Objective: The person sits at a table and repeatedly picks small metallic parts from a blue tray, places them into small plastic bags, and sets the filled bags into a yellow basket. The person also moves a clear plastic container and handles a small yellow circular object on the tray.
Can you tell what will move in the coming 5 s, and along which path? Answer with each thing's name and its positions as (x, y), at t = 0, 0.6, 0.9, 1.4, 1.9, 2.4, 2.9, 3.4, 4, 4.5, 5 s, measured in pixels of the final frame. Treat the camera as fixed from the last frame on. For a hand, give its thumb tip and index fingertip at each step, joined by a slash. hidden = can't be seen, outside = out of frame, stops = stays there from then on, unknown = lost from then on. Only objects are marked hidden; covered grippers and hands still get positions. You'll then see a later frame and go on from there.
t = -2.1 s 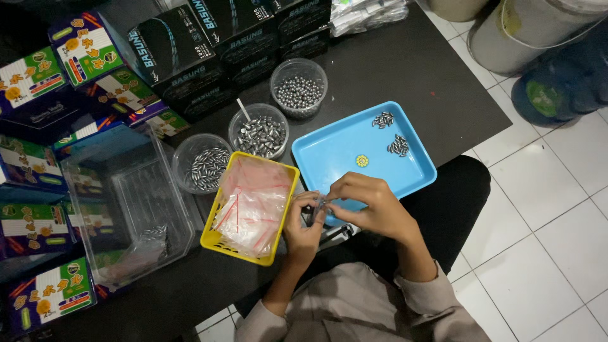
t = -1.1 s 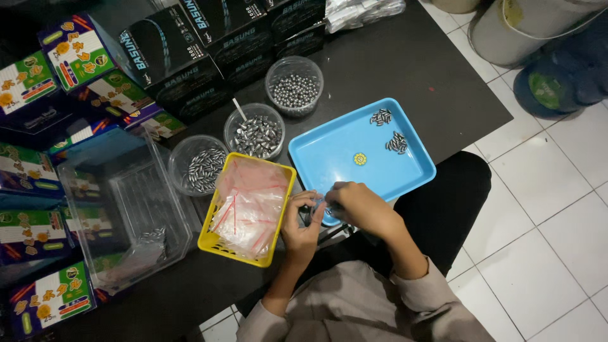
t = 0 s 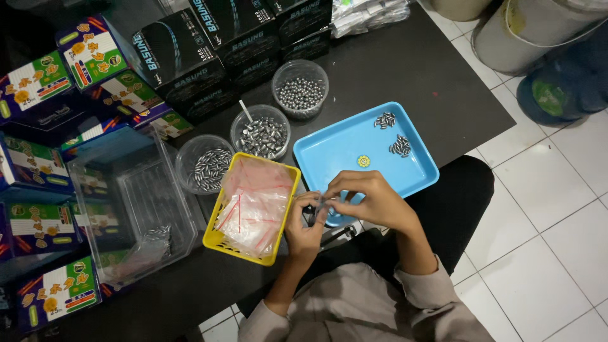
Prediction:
right hand: (328, 202)/(326, 200) (340, 191)/(334, 188) (342, 215)/(337, 197) (333, 208)/(337, 204) (333, 203)/(325, 202) (337, 193)/(332, 189) (333, 206)/(326, 202) (328, 210)/(327, 205) (335, 205)/(334, 203) (325, 219)/(312, 206) (323, 211)/(312, 200)

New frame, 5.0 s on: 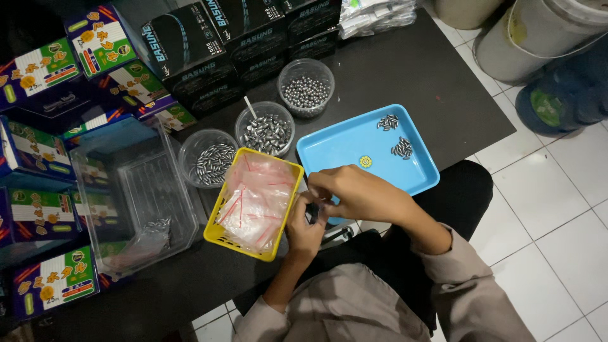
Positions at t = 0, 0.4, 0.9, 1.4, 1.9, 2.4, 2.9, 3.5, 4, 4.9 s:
small clear zip bag with metal sinkers: (314, 209) (314, 208) (315, 206) (316, 208) (314, 212) (317, 211) (315, 210) (336, 189) (356, 164) (363, 173)
left hand: (331, 201)/(319, 201) (320, 199)/(319, 199) (328, 199)/(319, 203) (329, 199)/(320, 204) (327, 202)/(321, 210) (326, 204)/(322, 207) (322, 204)/(324, 202) (336, 186)/(341, 181) (354, 153)/(357, 150) (361, 164)/(364, 160)
right hand: (327, 208)/(316, 197) (320, 205)/(315, 197) (340, 194)/(340, 189) (327, 204)/(332, 199) (331, 212)/(324, 215) (325, 213)/(328, 209) (328, 205)/(324, 199) (341, 186)/(341, 180) (367, 157)/(367, 154) (374, 165)/(372, 166)

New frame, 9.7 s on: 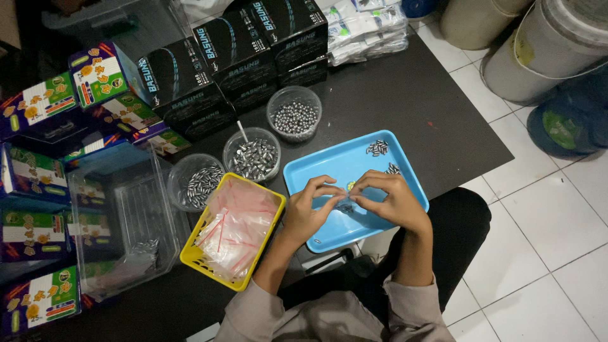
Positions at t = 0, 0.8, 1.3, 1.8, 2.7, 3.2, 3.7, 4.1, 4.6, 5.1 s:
small clear zip bag with metal sinkers: (346, 202) (344, 207) (350, 204) (360, 205) (174, 251) (146, 234) (156, 251) (166, 245) (139, 253) (139, 253)
left hand: (338, 196)/(334, 183) (337, 198)/(334, 199) (341, 198)/(328, 198) (347, 209)/(338, 208) (144, 269)/(128, 249) (98, 247)/(101, 246) (127, 276)/(123, 258) (118, 262)/(130, 253) (230, 241)/(228, 215) (224, 235)/(230, 225)
right hand: (353, 197)/(353, 198) (349, 201)/(350, 203) (359, 200)/(364, 202) (352, 222)/(352, 196) (136, 274)/(130, 273) (128, 233)/(130, 230) (146, 259)/(150, 251) (151, 245)/(145, 240) (246, 233)/(232, 209) (241, 226)/(241, 222)

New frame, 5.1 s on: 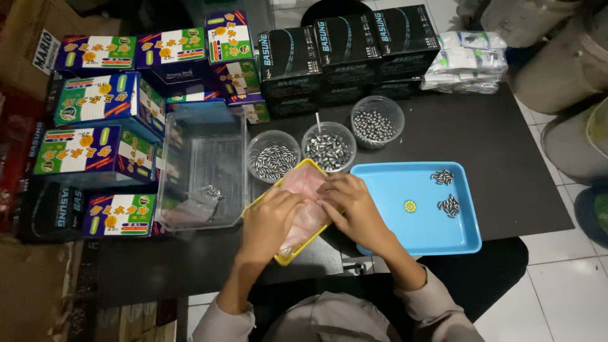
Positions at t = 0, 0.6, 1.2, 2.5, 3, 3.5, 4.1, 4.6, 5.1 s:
small empty clear zip bag: (313, 201) (335, 213) (370, 236) (404, 232) (407, 217) (398, 222) (407, 224) (412, 223) (424, 239)
left hand: (299, 207)/(306, 200) (307, 208)/(307, 191) (321, 235)/(320, 207) (400, 220)/(392, 207) (401, 212)/(387, 188) (396, 218)/(384, 206) (407, 225)/(397, 218) (400, 217)/(397, 222) (423, 240)/(417, 239)
right hand: (319, 204)/(318, 201) (344, 197)/(343, 189) (379, 211)/(388, 197) (407, 237)/(409, 225) (417, 214)/(417, 214) (407, 225)/(414, 219) (416, 220)/(417, 228) (424, 221)/(428, 227) (430, 230)/(428, 240)

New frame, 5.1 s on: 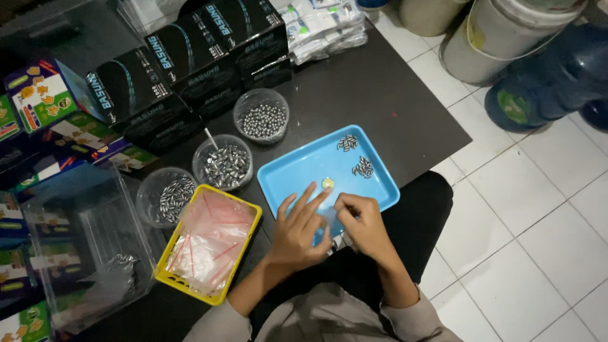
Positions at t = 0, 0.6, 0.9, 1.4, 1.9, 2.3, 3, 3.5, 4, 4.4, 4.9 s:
small empty clear zip bag: (332, 222) (319, 231) (343, 238) (342, 231) (340, 230) (338, 234) (335, 234) (315, 237) (288, 259) (276, 272) (283, 272)
pile of oval metal sinkers: (363, 167) (365, 168) (366, 168) (365, 174) (343, 193) (334, 204) (334, 204) (328, 211) (311, 222) (311, 222) (291, 241)
left hand: (328, 225)/(322, 227) (330, 227)/(318, 234) (339, 240)/(333, 243) (334, 231)/(331, 237) (329, 227)/(330, 234) (330, 227)/(329, 234) (330, 229)/(329, 237) (322, 231)/(317, 234) (299, 249)/(295, 257) (287, 270)/(280, 273) (300, 264)/(286, 267)
right hand: (338, 209)/(338, 220) (364, 184)/(353, 170) (356, 173)/(353, 161) (360, 183)/(354, 172) (361, 215)/(337, 201) (369, 188)/(361, 165) (372, 192)/(364, 173) (365, 221)/(345, 210) (345, 207)/(332, 192) (342, 220)/(319, 204) (315, 223)/(303, 219)

